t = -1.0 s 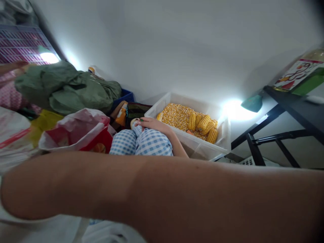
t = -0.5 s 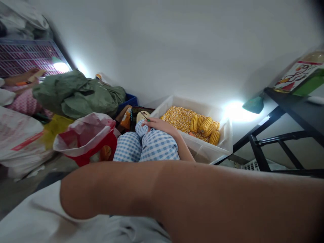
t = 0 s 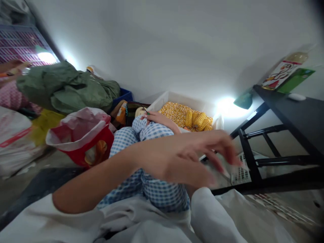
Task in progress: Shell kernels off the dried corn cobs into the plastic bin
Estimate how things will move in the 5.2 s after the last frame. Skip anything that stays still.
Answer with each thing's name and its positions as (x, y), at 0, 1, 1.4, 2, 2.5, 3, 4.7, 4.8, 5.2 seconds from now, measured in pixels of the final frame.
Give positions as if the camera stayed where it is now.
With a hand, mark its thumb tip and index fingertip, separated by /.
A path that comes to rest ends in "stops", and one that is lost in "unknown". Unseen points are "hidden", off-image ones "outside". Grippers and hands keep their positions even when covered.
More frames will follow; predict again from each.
red bag with white lining: (84, 137) (84, 137) (84, 137) (80, 138) (86, 141) (79, 149) hidden (88, 150) (91, 151)
small green-handled screwdriver: (146, 111) (138, 113) (115, 119) (109, 121) (121, 121) (120, 119) hidden hidden hidden
left hand: (182, 157)/(190, 144) (123, 152)/(125, 152) (112, 156)/(113, 155) (78, 141)/(93, 141) (87, 148)/(91, 145) (68, 159)/(73, 154) unknown
right hand: (145, 116)/(142, 119) (136, 116)/(133, 120) (112, 123)/(112, 128) (110, 124)/(109, 128) (119, 122)/(118, 126) (117, 121)/(117, 127) (124, 125)/(123, 129) (128, 125)/(126, 129) (130, 129)/(131, 132)

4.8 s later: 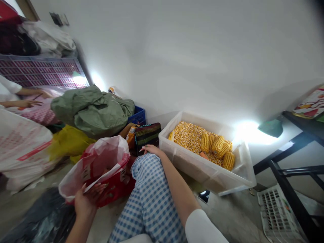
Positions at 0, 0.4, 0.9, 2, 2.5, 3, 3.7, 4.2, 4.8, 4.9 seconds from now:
red bag with white lining: (99, 171) (102, 171) (94, 176) (99, 151) stops
small green-handled screwdriver: hidden hidden (153, 142) (187, 134) (191, 135) (195, 134) (228, 118) outside outside (319, 88)
partly shelled corn cob: (171, 136) (171, 136) (171, 136) (170, 141) (177, 134) (178, 134) (180, 134) (180, 134) (183, 137) (186, 135)
left hand: (91, 188)/(97, 185) (96, 185)/(103, 183) (124, 169)/(132, 174) (175, 138)/(177, 130) (178, 137)/(178, 129) (180, 138)/(178, 131) (183, 137)/(180, 131) (184, 137)/(181, 130) (188, 138)/(187, 135) (190, 138)/(189, 136)
right hand: (143, 147)/(141, 151) (145, 152)/(145, 155) (154, 142)/(152, 146) (188, 135)/(189, 139) (191, 134)/(193, 136) (194, 136)/(195, 137) (229, 117)/(221, 117) outside outside outside/(319, 72)

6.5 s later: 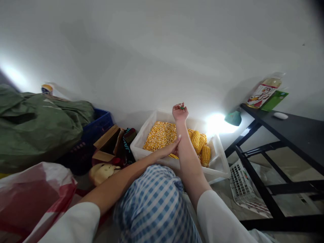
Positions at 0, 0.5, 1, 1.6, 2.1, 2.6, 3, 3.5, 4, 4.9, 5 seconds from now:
small green-handled screwdriver: (182, 108) (177, 96) (177, 130) (177, 136) (179, 137) (176, 138) (176, 138) (176, 138) (176, 139) stops
partly shelled corn cob: (173, 156) (172, 153) (173, 156) (171, 138) (170, 140) (170, 140) (169, 141) (170, 142) (169, 142) (170, 144) (170, 145)
left hand: (180, 140)/(188, 148) (173, 137)/(178, 145) (166, 157)/(168, 153) (171, 134)/(170, 133) (176, 128)/(175, 129) (175, 126)/(175, 130) (174, 127)/(174, 130) (175, 127)/(174, 131) (175, 127)/(174, 131) (178, 130)/(177, 135) (178, 129)/(178, 135)
right hand: (185, 106)/(183, 104) (179, 93)/(177, 92) (177, 131)/(178, 135) (178, 136)/(179, 139) (179, 137)/(181, 141) (178, 139)/(177, 141) (178, 139)/(178, 141) (178, 138)/(178, 141) (180, 142)/(179, 143) stops

